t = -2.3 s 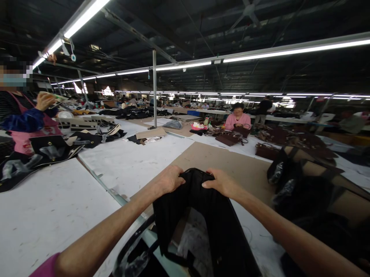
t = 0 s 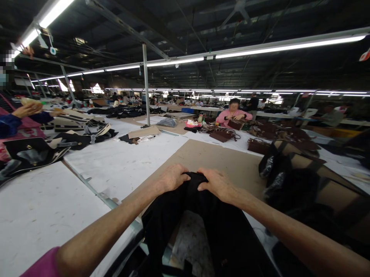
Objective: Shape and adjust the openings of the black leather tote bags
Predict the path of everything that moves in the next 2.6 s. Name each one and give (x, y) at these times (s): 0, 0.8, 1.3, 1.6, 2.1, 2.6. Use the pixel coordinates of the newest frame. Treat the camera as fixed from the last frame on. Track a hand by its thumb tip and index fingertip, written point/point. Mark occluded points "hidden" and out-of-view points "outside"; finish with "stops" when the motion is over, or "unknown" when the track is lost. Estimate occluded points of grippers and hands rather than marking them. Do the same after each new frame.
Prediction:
black leather tote bag: (205, 223) (206, 223) (204, 225) (204, 225) (205, 225) (206, 235)
left hand: (189, 179)/(188, 182) (191, 181)/(191, 187) (190, 180)/(187, 188) (190, 178)/(187, 186) (184, 177)/(180, 185) (174, 188)/(169, 199)
right hand: (201, 184)/(198, 179) (202, 178)/(208, 185) (194, 178)/(200, 186) (193, 178)/(201, 186) (191, 174)/(196, 183) (185, 177)/(187, 183)

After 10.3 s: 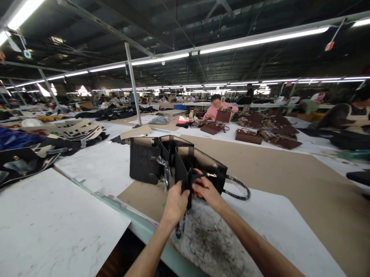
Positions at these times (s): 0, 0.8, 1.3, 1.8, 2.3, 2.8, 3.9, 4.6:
black leather tote bag: (199, 174) (208, 201) (203, 202) (206, 206) (201, 204) (199, 200) (212, 201) (211, 200)

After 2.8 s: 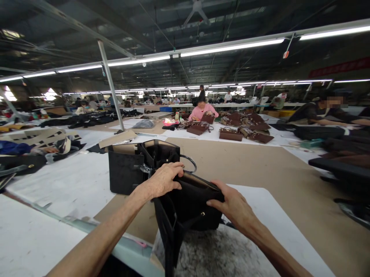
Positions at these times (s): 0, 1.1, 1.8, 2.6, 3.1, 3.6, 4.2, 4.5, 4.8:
black leather tote bag: (185, 209) (199, 209) (198, 208) (196, 206) (193, 208) stops
left hand: (178, 186)/(180, 180) (184, 175)/(181, 179) (183, 176)/(180, 180) (183, 176)/(181, 180) (180, 177)/(180, 179) (177, 175)/(177, 178) (167, 184)/(168, 168) (156, 181)/(164, 174) (157, 181)/(164, 175)
right hand: (214, 199)/(209, 186) (233, 188)/(227, 184) (230, 182)/(226, 182) (217, 175)/(216, 176) (202, 172)/(201, 176) (199, 172)/(199, 175) (185, 173)/(187, 176) (186, 171)/(188, 175) (186, 170)/(184, 172)

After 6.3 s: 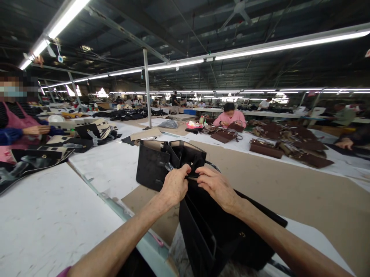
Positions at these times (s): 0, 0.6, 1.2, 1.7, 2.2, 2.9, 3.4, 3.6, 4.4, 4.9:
left hand: (182, 181)/(191, 175) (184, 181)/(191, 178) (184, 181)/(191, 177) (191, 179)/(196, 180) (197, 180)/(199, 183) (196, 176)/(196, 181) (190, 179)/(193, 173) (189, 179)/(193, 177) (195, 178)/(194, 182) (194, 177)/(192, 182)
right hand: (201, 183)/(198, 186) (202, 180)/(203, 178) (201, 181)/(196, 179) (200, 181)/(200, 185) (200, 182)/(203, 185) (203, 181)/(200, 180) (201, 181)/(199, 179) (201, 180)/(199, 179) (208, 182)/(206, 183) (255, 199)/(249, 199)

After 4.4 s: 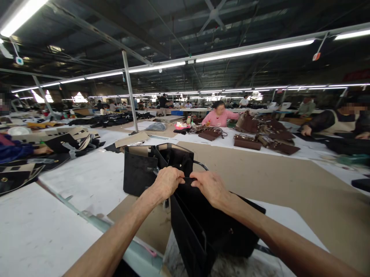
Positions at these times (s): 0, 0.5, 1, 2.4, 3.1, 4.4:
black leather tote bag: (210, 224) (208, 223) (209, 223) (220, 221) (222, 225) (220, 229)
left hand: (183, 180)/(182, 185) (182, 180)/(180, 185) (184, 179)/(180, 185) (177, 191)/(177, 183) (186, 217)/(194, 204) (190, 202)/(194, 196)
right hand: (196, 182)/(194, 184) (239, 193)/(233, 194) (253, 203)/(248, 203) (199, 176)/(204, 182) (244, 190)/(252, 198) (227, 192)/(215, 183)

